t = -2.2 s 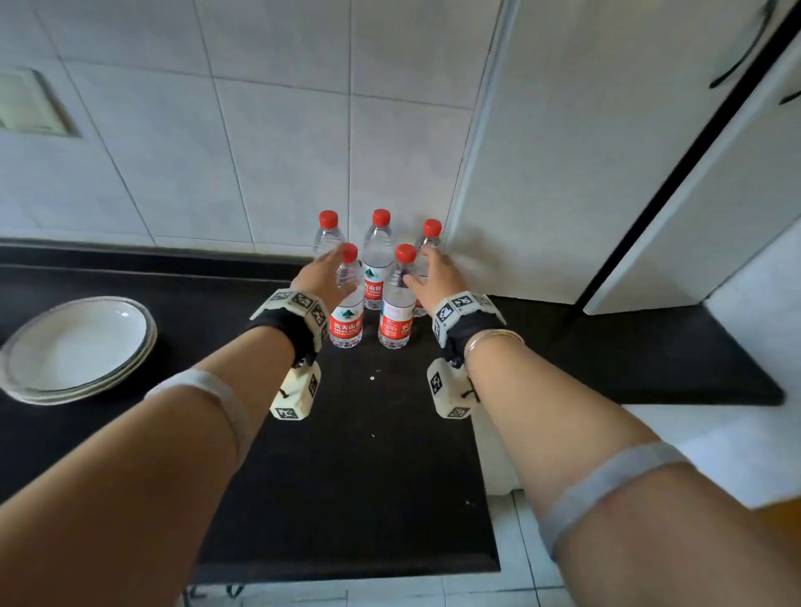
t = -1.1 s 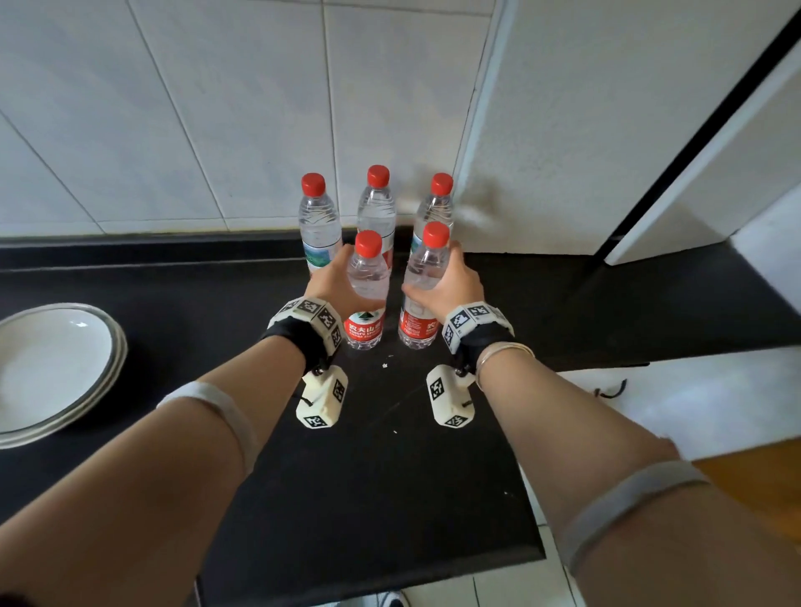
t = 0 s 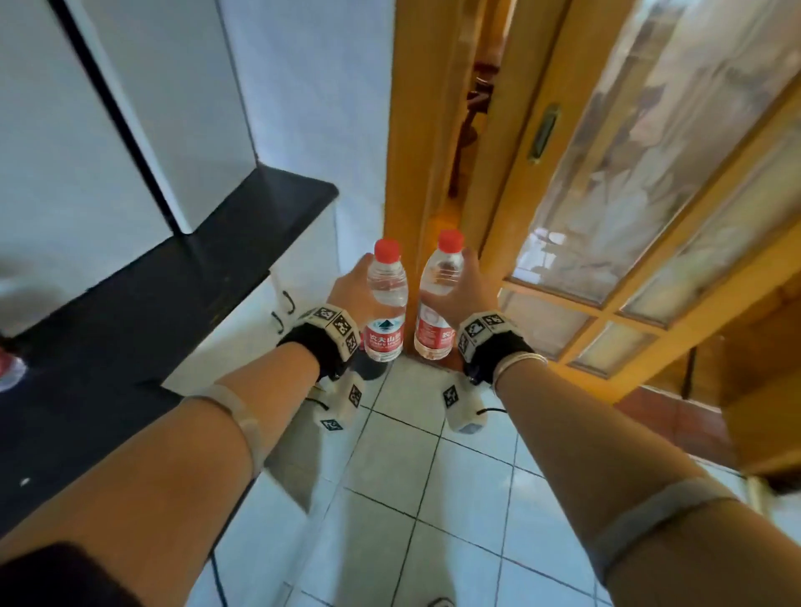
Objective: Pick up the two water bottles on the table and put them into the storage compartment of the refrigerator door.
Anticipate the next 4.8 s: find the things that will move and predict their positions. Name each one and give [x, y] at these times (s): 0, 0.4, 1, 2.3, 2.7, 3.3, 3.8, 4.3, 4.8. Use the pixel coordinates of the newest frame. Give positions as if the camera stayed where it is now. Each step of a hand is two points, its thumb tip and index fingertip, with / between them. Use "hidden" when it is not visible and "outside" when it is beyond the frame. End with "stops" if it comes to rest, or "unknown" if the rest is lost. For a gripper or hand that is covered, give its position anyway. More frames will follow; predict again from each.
red-capped water bottle: [386, 300] [558, 309] [749, 323] outside outside outside outside outside outside
red-capped water bottle: [439, 295] [615, 317] outside outside outside outside outside outside outside
left hand: [407, 311]/[388, 269] [588, 324]/[568, 278] [780, 333]/[780, 292] outside outside outside outside outside outside
right hand: [416, 292]/[455, 251] [605, 308]/[643, 281] [797, 324]/outside outside outside outside outside outside outside

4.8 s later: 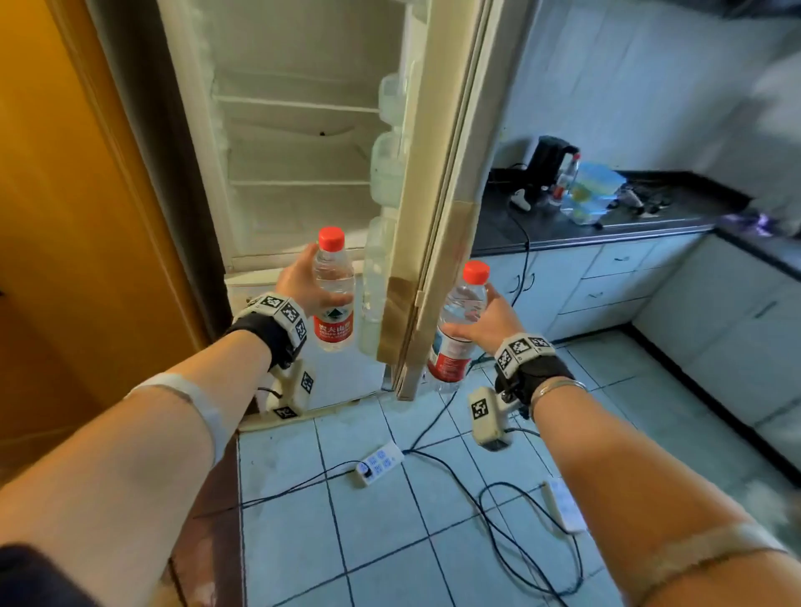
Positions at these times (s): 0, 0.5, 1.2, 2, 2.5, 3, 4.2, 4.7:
red-capped water bottle: [333, 288] [389, 285] [428, 250] [422, 203] [425, 201] [420, 211] stops
red-capped water bottle: [459, 325] [519, 324] [547, 294] [461, 230] [455, 223] [451, 233] stops
white upper refrigerator door: [444, 188] [510, 183] [536, 166] [530, 160] stops
left hand: [355, 299]/[329, 252] [411, 298]/[389, 250] [446, 261]/[427, 223] [434, 214]/[425, 187] [435, 214]/[429, 191] [428, 224]/[424, 204] [423, 215]/[420, 191] [444, 246]/[444, 225]
right hand: [439, 328]/[457, 292] [497, 320]/[526, 284] [530, 285]/[552, 266] [445, 228]/[464, 213] [439, 217]/[460, 214] [436, 227]/[457, 222] [445, 219]/[465, 213] [470, 242]/[479, 239]

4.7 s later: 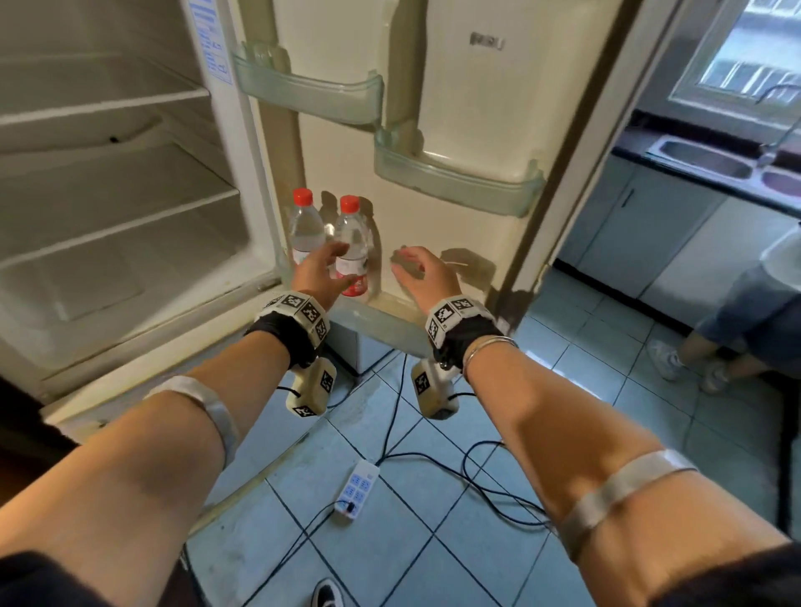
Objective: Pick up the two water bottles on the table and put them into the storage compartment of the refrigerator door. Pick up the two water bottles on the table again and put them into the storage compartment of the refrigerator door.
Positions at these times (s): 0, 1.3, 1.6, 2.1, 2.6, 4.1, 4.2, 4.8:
left hand: [359, 278]/[346, 248] outside outside outside unknown
right hand: [392, 265]/[399, 254] outside outside outside unknown

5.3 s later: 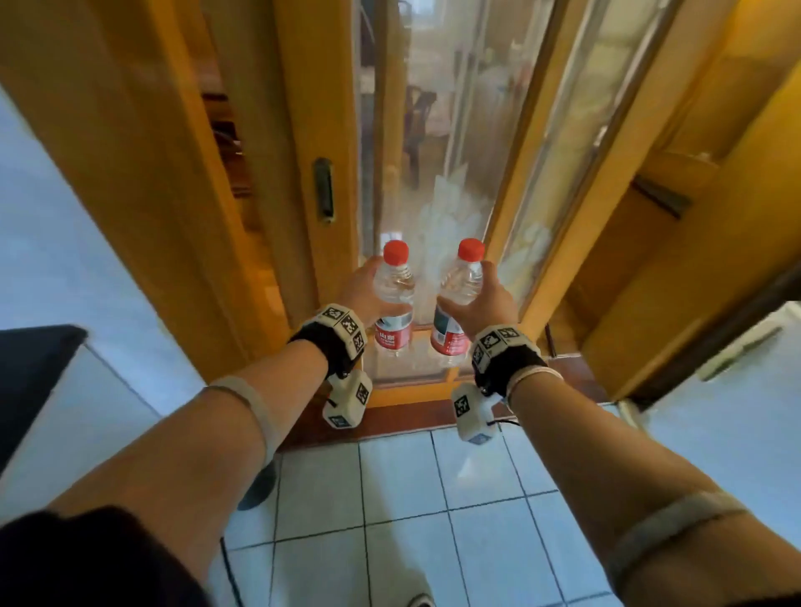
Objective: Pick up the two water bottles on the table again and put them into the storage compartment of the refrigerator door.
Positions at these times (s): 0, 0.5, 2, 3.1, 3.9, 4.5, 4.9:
red-capped water bottle: [394, 298] [580, 253] outside outside outside stops
red-capped water bottle: [458, 302] [645, 284] outside outside outside stops
left hand: [415, 310]/[399, 268] [598, 265]/[591, 232] outside outside outside outside outside
right hand: [437, 299]/[474, 264] [632, 268]/[670, 254] outside outside outside outside outside

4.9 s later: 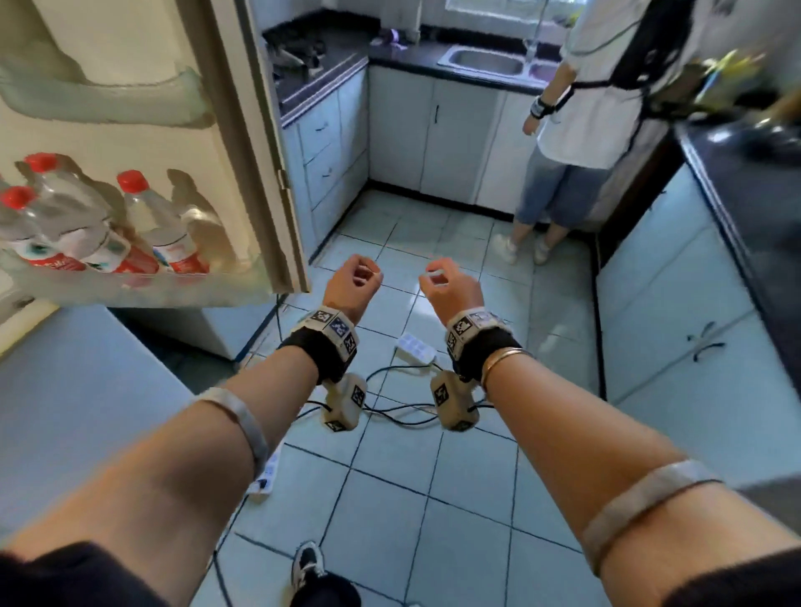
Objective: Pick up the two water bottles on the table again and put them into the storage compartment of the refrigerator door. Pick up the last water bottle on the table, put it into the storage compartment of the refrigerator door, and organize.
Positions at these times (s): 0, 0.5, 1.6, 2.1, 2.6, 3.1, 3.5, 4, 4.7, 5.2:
left hand: [379, 275]/[378, 274] [641, 303]/[647, 299] outside outside outside outside outside outside outside outside
right hand: [420, 275]/[423, 271] [686, 319]/[683, 321] outside outside outside outside outside outside outside outside

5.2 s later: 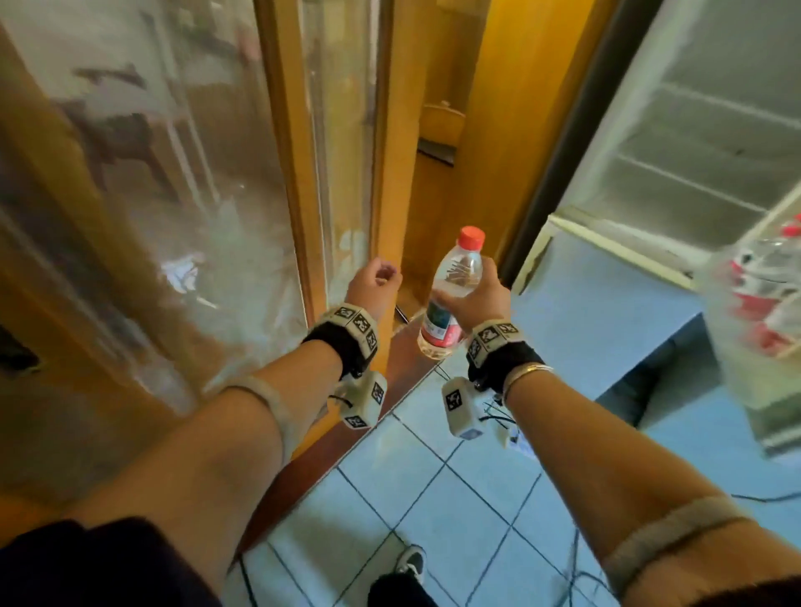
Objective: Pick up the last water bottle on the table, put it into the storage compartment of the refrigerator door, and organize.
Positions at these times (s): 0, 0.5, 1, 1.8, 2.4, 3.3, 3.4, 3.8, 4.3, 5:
red-capped water bottle: hidden [788, 273] [788, 273] [788, 273] [788, 273] [788, 273] [788, 273] [788, 273] [788, 273] outside
red-capped water bottle: [452, 294] [615, 241] [779, 264] outside outside outside outside outside stops
left hand: [398, 276]/[399, 274] [574, 222]/[573, 221] [726, 239]/[728, 237] [798, 283]/[799, 281] outside outside outside outside outside outside
right hand: [430, 289]/[468, 263] [604, 231]/[631, 225] [765, 245]/outside outside outside outside outside outside outside outside

